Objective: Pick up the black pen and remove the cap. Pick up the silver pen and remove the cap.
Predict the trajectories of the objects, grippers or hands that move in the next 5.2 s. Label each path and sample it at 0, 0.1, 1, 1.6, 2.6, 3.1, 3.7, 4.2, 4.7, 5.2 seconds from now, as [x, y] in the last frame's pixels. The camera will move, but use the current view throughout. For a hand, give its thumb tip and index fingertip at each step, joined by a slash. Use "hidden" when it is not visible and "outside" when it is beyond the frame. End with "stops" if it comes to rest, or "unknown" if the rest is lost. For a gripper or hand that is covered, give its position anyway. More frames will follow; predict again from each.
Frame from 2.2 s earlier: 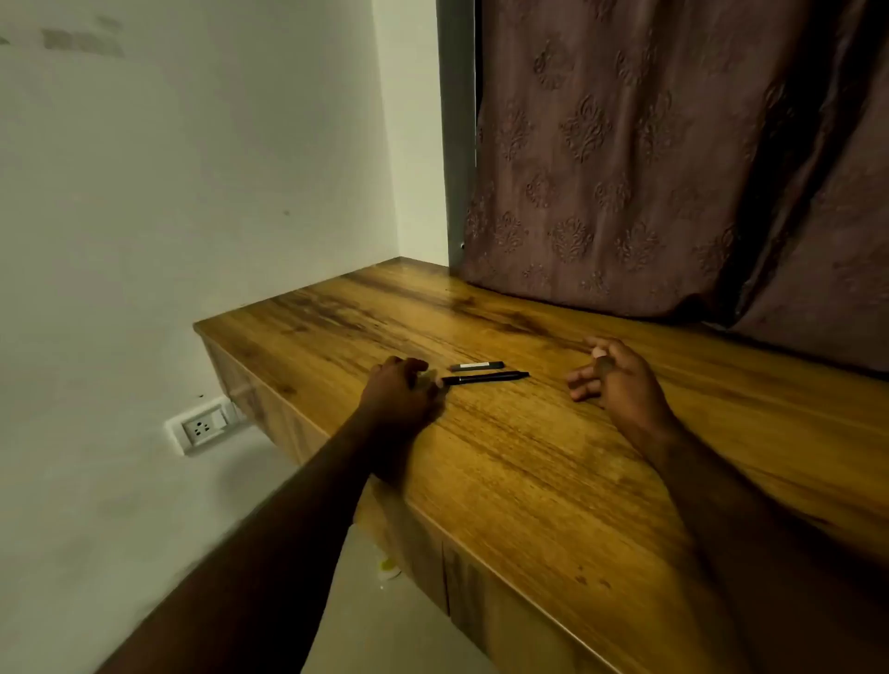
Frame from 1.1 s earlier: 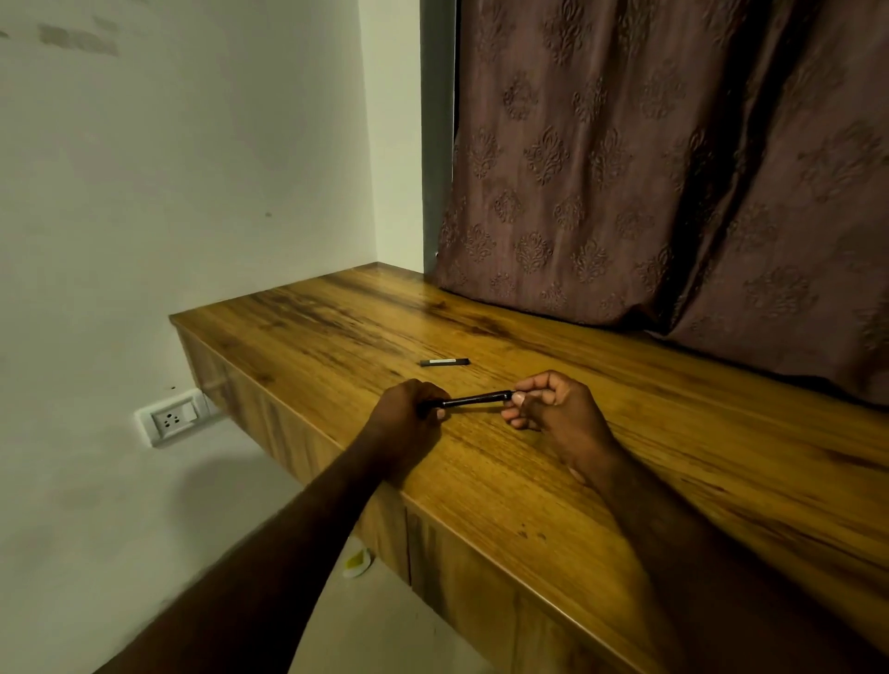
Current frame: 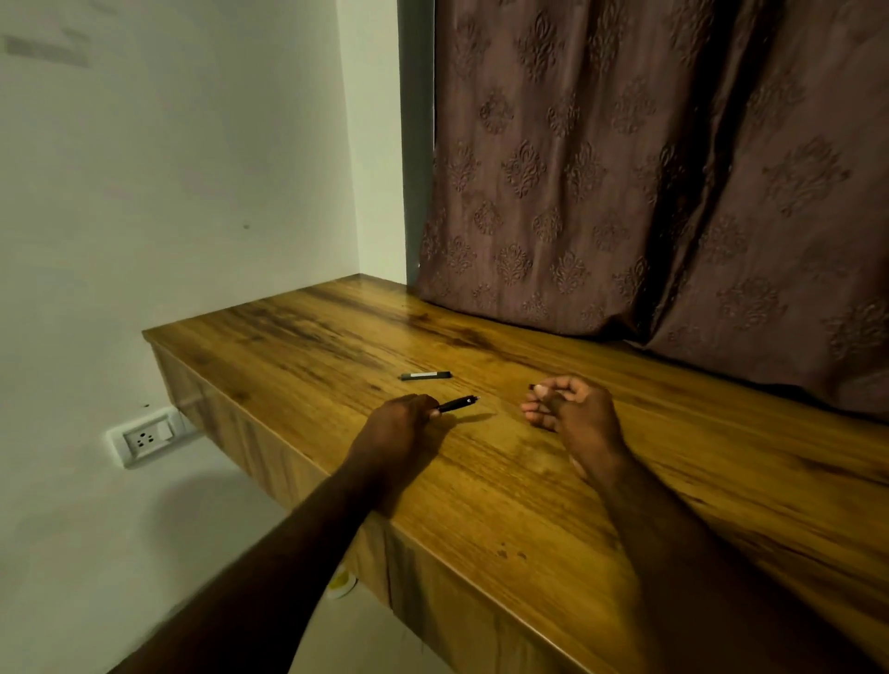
black pen: [444, 407] [445, 410] [448, 418] [455, 416] [468, 411] [456, 430] [457, 432] [466, 429] [426, 436] [426, 436]
black pen cap: [532, 388] [544, 392] [519, 414] hidden hidden [518, 413] stops
silver pen (slim lead case): [425, 375] [425, 375] [425, 375] [425, 375] [425, 375] [425, 375] [425, 375] [425, 375] [427, 376] [410, 357]
silver pen's small dark cap: [444, 374] [444, 374] [444, 374] [444, 374] [444, 374] [444, 374] [444, 374] [444, 374] [445, 375] [425, 349]
left hand: [452, 410]/[436, 430] [453, 414]/[439, 428] [450, 415]/[446, 420] [453, 424]/[447, 411] [453, 420]/[448, 412] [440, 430]/[440, 429] [441, 431]/[448, 423] [453, 428]/[459, 422] [410, 378]/[406, 371] [394, 365]/[397, 370]
right hand: [538, 389]/[537, 388] [554, 392]/[550, 390] [529, 413]/[517, 399] [491, 403]/[491, 413] [500, 405]/[496, 413] [527, 425]/[530, 431] [539, 420]/[534, 428] [538, 416]/[532, 424] [535, 407]/[538, 425] [538, 399]/[541, 421]

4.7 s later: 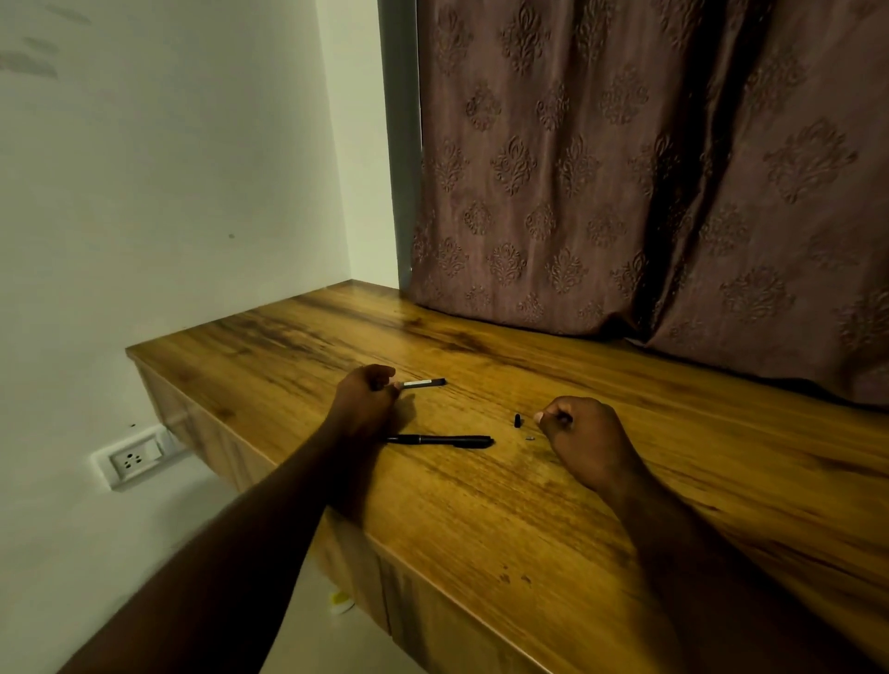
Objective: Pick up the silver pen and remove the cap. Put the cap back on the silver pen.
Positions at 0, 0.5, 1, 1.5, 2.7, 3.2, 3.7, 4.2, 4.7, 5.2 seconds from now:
silver pen (slim lead case): [420, 384] [401, 364] [417, 404] [503, 455] [501, 454] [472, 432] [478, 435] [504, 451] [510, 448] [536, 425]
silver pen's small dark cap: [439, 382] [417, 356] [435, 387] [529, 446] hidden [520, 480] stops
left hand: [402, 387]/[397, 380] [385, 373]/[388, 379] [395, 424]/[400, 421] [500, 472]/[499, 460] [505, 461]/[504, 454] [470, 438]/[475, 427] [475, 439]/[478, 429] [512, 459]/[509, 442] [509, 475]/[510, 450] [489, 448]/[509, 427]
right hand: [534, 413]/[538, 432] [537, 404]/[541, 428] [544, 401]/[553, 421] [541, 436]/[529, 456] [531, 446]/[527, 457] [526, 484]/[509, 478] [520, 478]/[509, 471] [538, 444]/[529, 436] [534, 446]/[531, 442] [553, 435]/[547, 432]

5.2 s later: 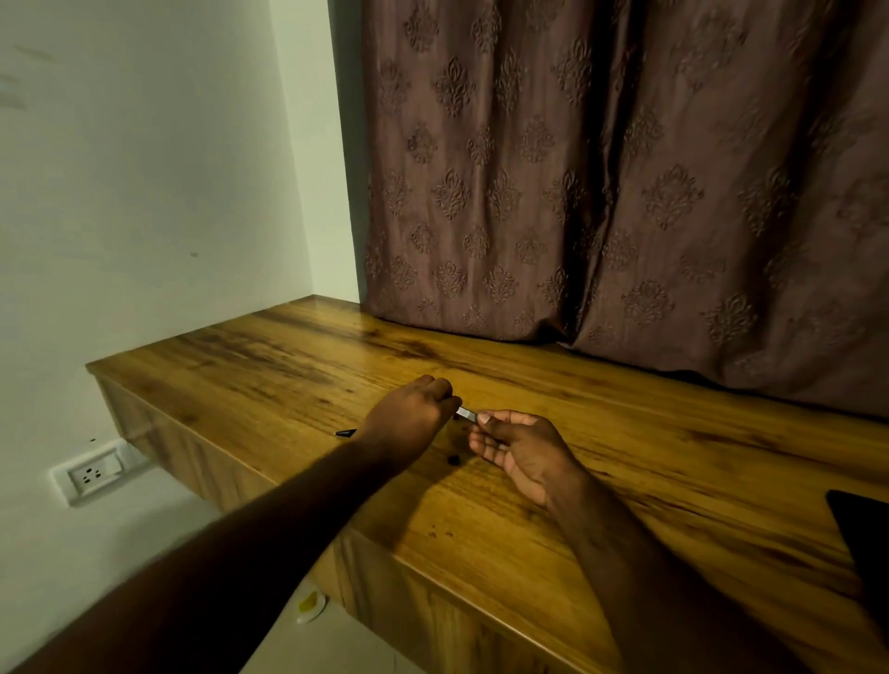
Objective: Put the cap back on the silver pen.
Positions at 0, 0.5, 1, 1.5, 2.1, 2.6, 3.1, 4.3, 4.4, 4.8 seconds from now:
silver pen (slim lead case): [464, 413] [466, 409] [457, 425] [455, 434] [454, 432] [447, 426] [442, 424] [420, 406] stops
left hand: [426, 434]/[443, 415] [440, 413]/[457, 391] [428, 434]/[441, 427] [427, 460]/[444, 433] [450, 456]/[452, 430] [456, 433]/[447, 430] [451, 432]/[443, 426] [419, 417]/[414, 414] stops
right hand: [478, 420]/[473, 417] [480, 418]/[474, 415] [471, 421]/[466, 426] [490, 387]/[464, 424] [496, 384]/[462, 407] [484, 412]/[474, 419] [477, 419]/[473, 427] [491, 421]/[491, 429] [491, 434]/[490, 440] [482, 425]/[489, 440]

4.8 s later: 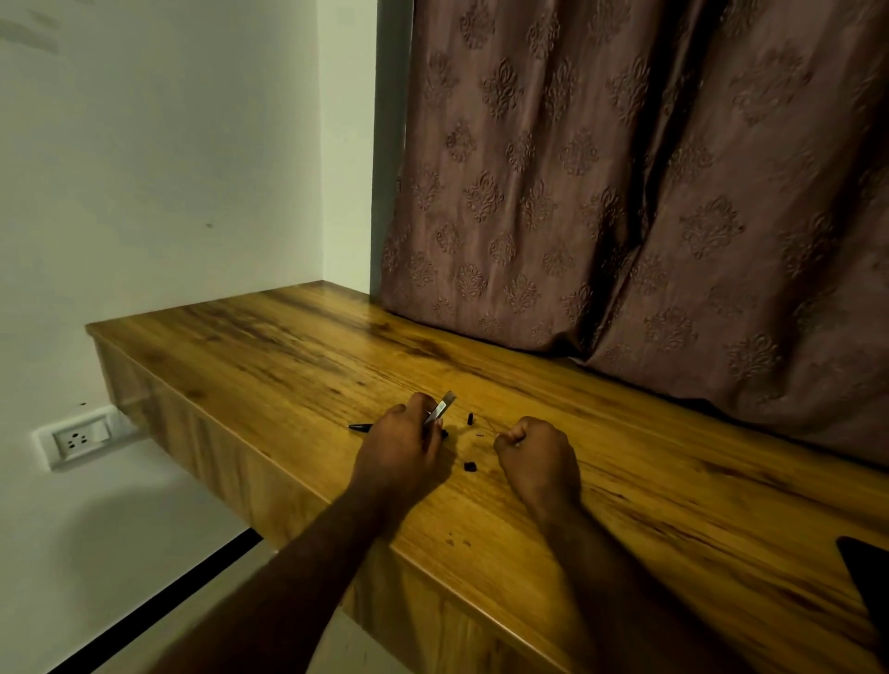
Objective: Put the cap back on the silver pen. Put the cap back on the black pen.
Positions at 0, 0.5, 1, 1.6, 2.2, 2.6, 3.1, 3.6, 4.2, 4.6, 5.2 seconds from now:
silver pen (slim lead case): [440, 409] [439, 408] [440, 407] [440, 409] [456, 420] [461, 421] [457, 427] [409, 369] [403, 398] stops
silver pen's small dark cap: [469, 467] [469, 467] [469, 467] [466, 467] [488, 411] [481, 415] [452, 388] [426, 363] [414, 401] stops
left hand: [440, 419]/[435, 414] [440, 419]/[434, 413] [440, 421]/[433, 414] [436, 423]/[431, 415] [451, 427]/[452, 417] [465, 427]/[457, 418] [461, 434]/[454, 426] [394, 375]/[399, 371] [386, 403]/[389, 392] [410, 372]/[411, 374] [454, 415]/[464, 430]
right hand: [501, 434]/[507, 451] [481, 433]/[492, 449] [491, 423]/[496, 448] [457, 466]/[465, 465] [496, 408]/[487, 401] [488, 415]/[484, 406] [483, 425]/[473, 420] [510, 415]/[511, 429] [477, 439]/[492, 444] [489, 435]/[495, 442] [463, 428]/[466, 436]

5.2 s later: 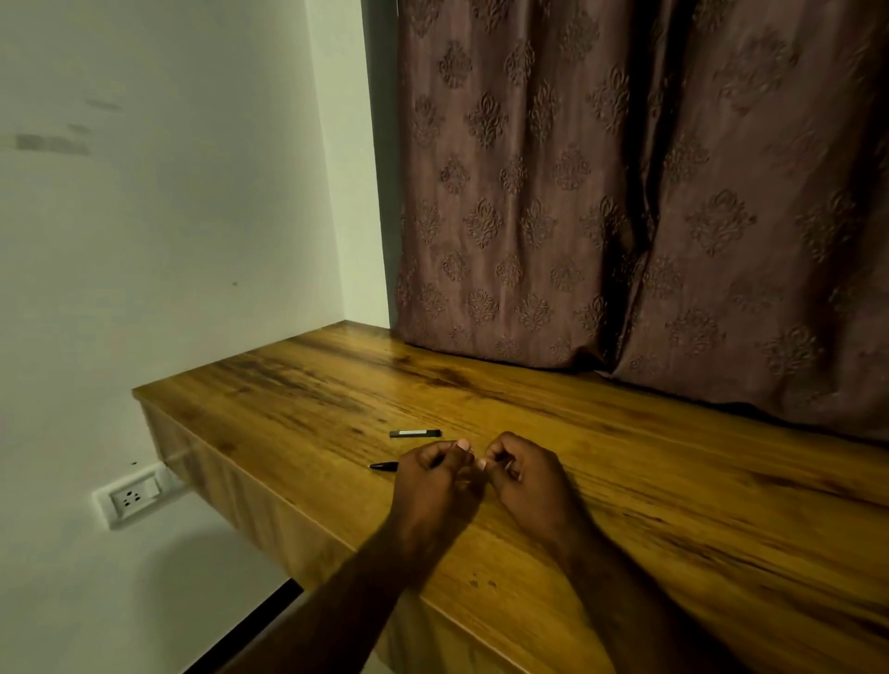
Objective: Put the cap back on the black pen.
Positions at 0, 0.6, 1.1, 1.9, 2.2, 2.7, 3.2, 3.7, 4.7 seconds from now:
black pen: [386, 466] [386, 466] [437, 462] [448, 450] [449, 451] [450, 453] [450, 453] [447, 449] [437, 449]
left hand: [469, 447]/[481, 462] [472, 447]/[479, 440] [432, 461]/[430, 462] [446, 454]/[442, 451] [447, 458]/[443, 453] [447, 464]/[444, 456] [452, 459]/[446, 456] [449, 456]/[441, 455] [445, 457]/[440, 440]
right hand: [480, 459]/[484, 468] [479, 451]/[479, 461] [502, 444]/[503, 440] [498, 438]/[492, 431] [496, 441]/[489, 433] [489, 452]/[481, 440] [488, 462]/[476, 451] [492, 446]/[484, 431] [517, 447]/[514, 451]

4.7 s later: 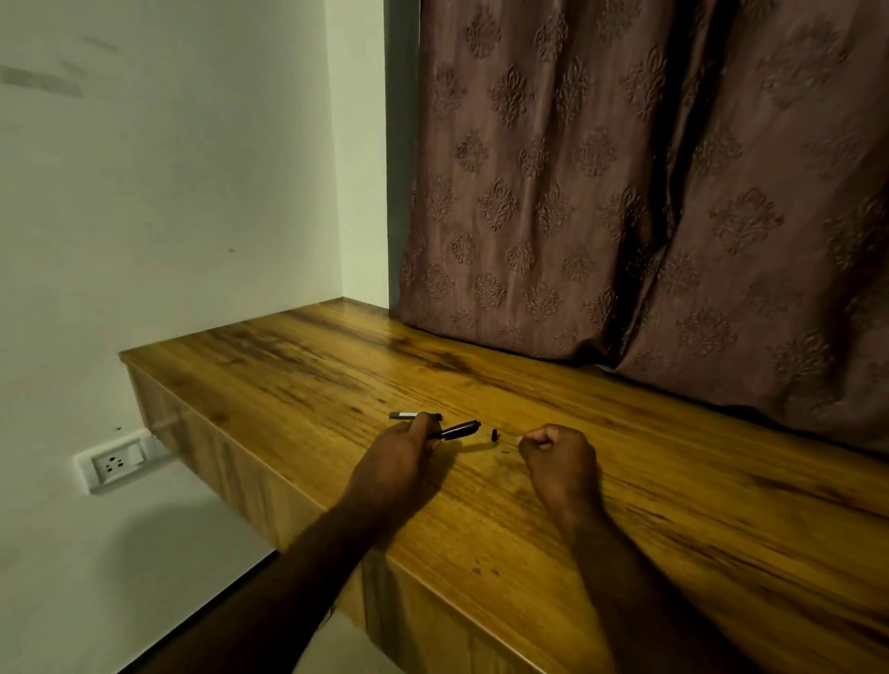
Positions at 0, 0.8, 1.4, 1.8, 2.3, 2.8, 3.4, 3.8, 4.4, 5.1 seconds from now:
left hand: [453, 442]/[445, 425] [451, 438]/[444, 420] [458, 444]/[446, 439] [459, 445]/[446, 445] [454, 444]/[444, 444] [457, 442]/[443, 442] [451, 438]/[442, 422] stops
right hand: [521, 436]/[518, 441] [513, 430]/[507, 434] [494, 435]/[487, 429] [494, 438]/[486, 434] [488, 431]/[481, 440] [490, 431]/[485, 439] [501, 420]/[510, 419] [495, 430]/[486, 421] [508, 436]/[494, 429] [496, 433]/[489, 422]

